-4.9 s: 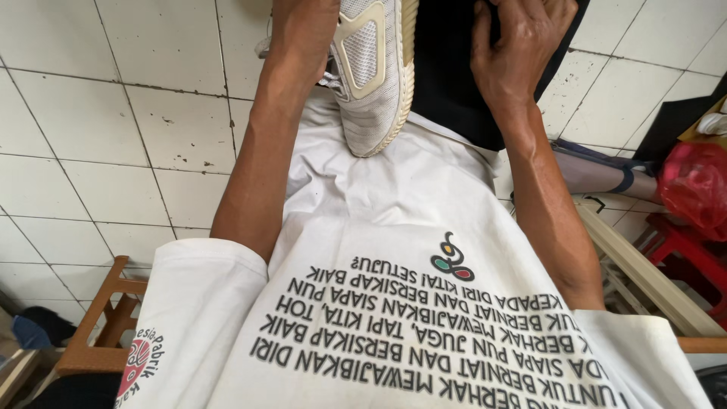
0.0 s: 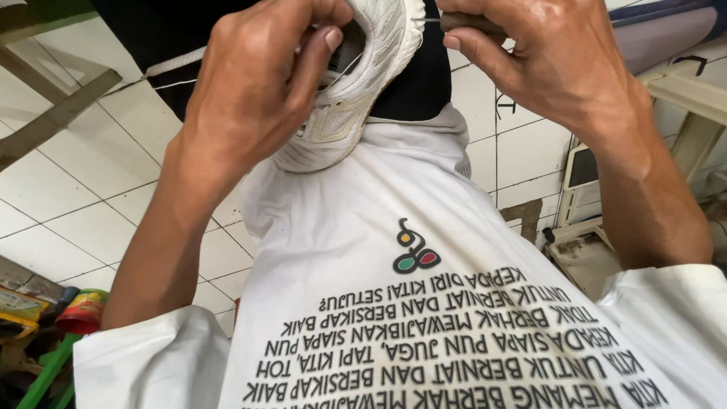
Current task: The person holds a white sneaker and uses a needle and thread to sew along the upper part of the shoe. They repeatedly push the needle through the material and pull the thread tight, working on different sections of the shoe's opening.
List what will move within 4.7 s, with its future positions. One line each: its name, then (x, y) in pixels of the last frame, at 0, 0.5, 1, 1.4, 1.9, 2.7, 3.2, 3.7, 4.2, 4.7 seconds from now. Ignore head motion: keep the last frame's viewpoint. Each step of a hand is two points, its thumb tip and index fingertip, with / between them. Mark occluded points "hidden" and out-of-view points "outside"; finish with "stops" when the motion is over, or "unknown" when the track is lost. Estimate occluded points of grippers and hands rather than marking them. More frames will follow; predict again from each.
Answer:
white sneaker: (361, 74) (342, 68) (340, 63) (345, 58) (349, 72) (383, 111) (393, 117) (393, 111) (384, 108) (421, 81)
wooden-handled sewing awl: hidden hidden hidden outside (457, 1) (440, 64) (457, 74) (465, 76) (448, 60) (464, 67)
white sewing thread: (346, 66) (300, 23) (298, 31) outside (160, 73) (250, 92) (255, 95) (250, 93) (239, 108) (253, 59)
left hand: (320, 30)/(335, 29) (318, 28)/(296, 54) (271, 32)/(267, 42) outside (345, 18)/(343, 19) (380, 83)/(376, 88) (389, 92)/(380, 97) (393, 74)/(391, 83) (366, 69)/(358, 81) (404, 36)/(386, 55)

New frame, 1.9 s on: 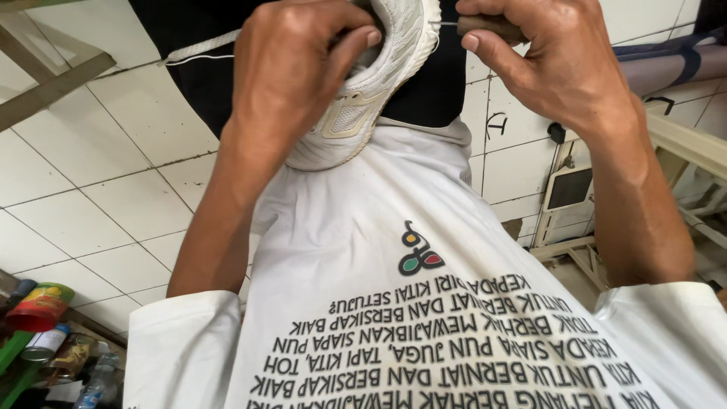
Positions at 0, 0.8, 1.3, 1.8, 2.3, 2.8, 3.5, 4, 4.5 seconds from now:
white sneaker: (369, 80) (394, 120) (402, 128) (404, 122) (395, 118) (432, 96) hidden hidden hidden
wooden-handled sewing awl: (475, 25) (450, 82) (464, 94) (471, 96) (457, 79) (472, 87) (500, 101) (501, 105) (473, 61)
white sewing thread: (207, 58) (273, 89) (277, 93) (270, 91) (258, 104) (280, 59) (443, 74) (435, 73) (415, 48)
left hand: (372, 29)/(370, 30) (394, 94)/(389, 99) (401, 104)/(391, 108) (406, 87)/(403, 95) (380, 80)/(372, 90) (420, 53)/(401, 68) unknown
right hand: (467, 30)/(464, 5) (447, 95)/(463, 79) (447, 104)/(476, 101) (437, 97)/(477, 96) (432, 89)/(458, 91) (519, 63)/(513, 52) (484, 100)/(484, 86) (484, 99)/(490, 92) (437, 50)/(441, 54)

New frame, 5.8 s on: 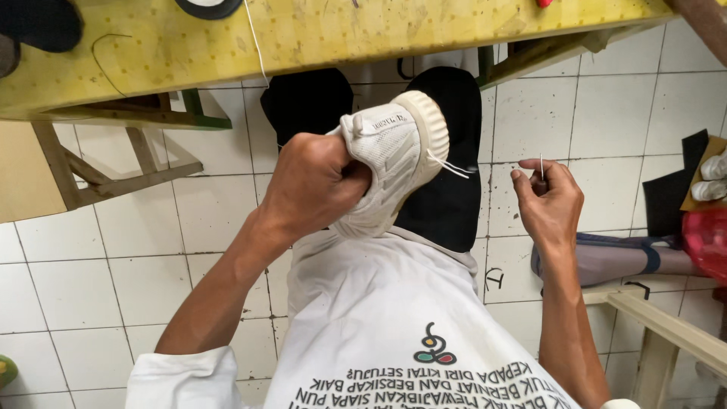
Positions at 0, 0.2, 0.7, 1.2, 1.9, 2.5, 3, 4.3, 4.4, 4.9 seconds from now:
white sneaker: (392, 159) (391, 149) (413, 189) (418, 277) (403, 275) (393, 273) (374, 273) (432, 174) (438, 172) (454, 187)
wooden-handled sewing awl: (541, 182) (511, 169) (592, 168) (486, 204) (463, 220) (463, 212) hidden (527, 184) (512, 192) (505, 204)
white sewing thread: (450, 166) (450, 166) (497, 168) (438, 241) (345, 219) (349, 221) (347, 193) (260, 168) stops
left hand: (369, 157)/(342, 181) (366, 146)/(339, 173) (388, 182)/(400, 192) (380, 261)/(380, 272) (323, 215)/(341, 215) (281, 141)/(300, 171) (289, 113)/(302, 148) (430, 165)/(408, 167) (430, 164)/(412, 168) (442, 183)/(410, 187)
right hand: (519, 172)/(522, 165) (488, 155)/(478, 140) (518, 170)/(532, 158) (436, 216)/(447, 206) (414, 232)/(423, 219) (429, 219)/(434, 209) (395, 240)/(403, 234) (514, 185)/(516, 184) (494, 188)/(492, 170) (485, 195)/(481, 189)

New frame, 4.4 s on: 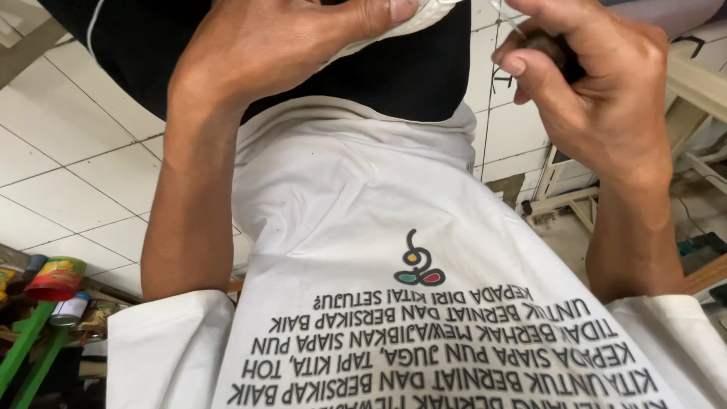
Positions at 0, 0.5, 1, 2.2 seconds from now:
white sneaker: (420, 16) (445, 44) (445, 43) hidden
wooden-handled sewing awl: (540, 45) (523, 68) (536, 70) hidden
left hand: (406, 1)/(374, 11) (426, 38)/(372, 48) (433, 37)/(385, 55) unknown
right hand: (510, 40)/(512, 5) (492, 54)/(486, 41) (499, 51)/(489, 47) unknown

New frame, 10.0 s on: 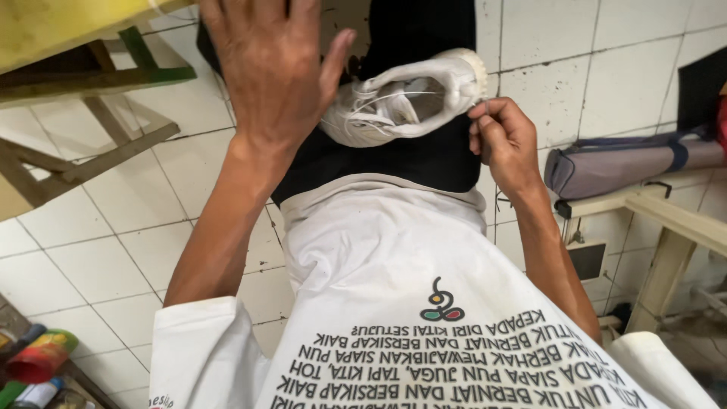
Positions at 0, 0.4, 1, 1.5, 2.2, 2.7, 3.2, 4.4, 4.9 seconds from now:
white sneaker: (407, 100) (424, 84) (431, 83) (430, 82) (411, 88) (406, 91) (412, 92) stops
wooden-handled sewing awl: (491, 115) (489, 113) (485, 112) (479, 116) (482, 116) (458, 130) (476, 96) (471, 93) (470, 94)
white sewing thread: (386, 99) (291, 114) (296, 115) (305, 88) (306, 94) (304, 99) stops
right hand: (484, 120)/(474, 117) (489, 108)/(484, 105) (485, 107)/(483, 103) (478, 113)/(474, 119) (477, 113)/(471, 119) (464, 126)/(457, 136) (475, 97)/(474, 101) (470, 92)/(472, 97) (468, 92)/(469, 97)

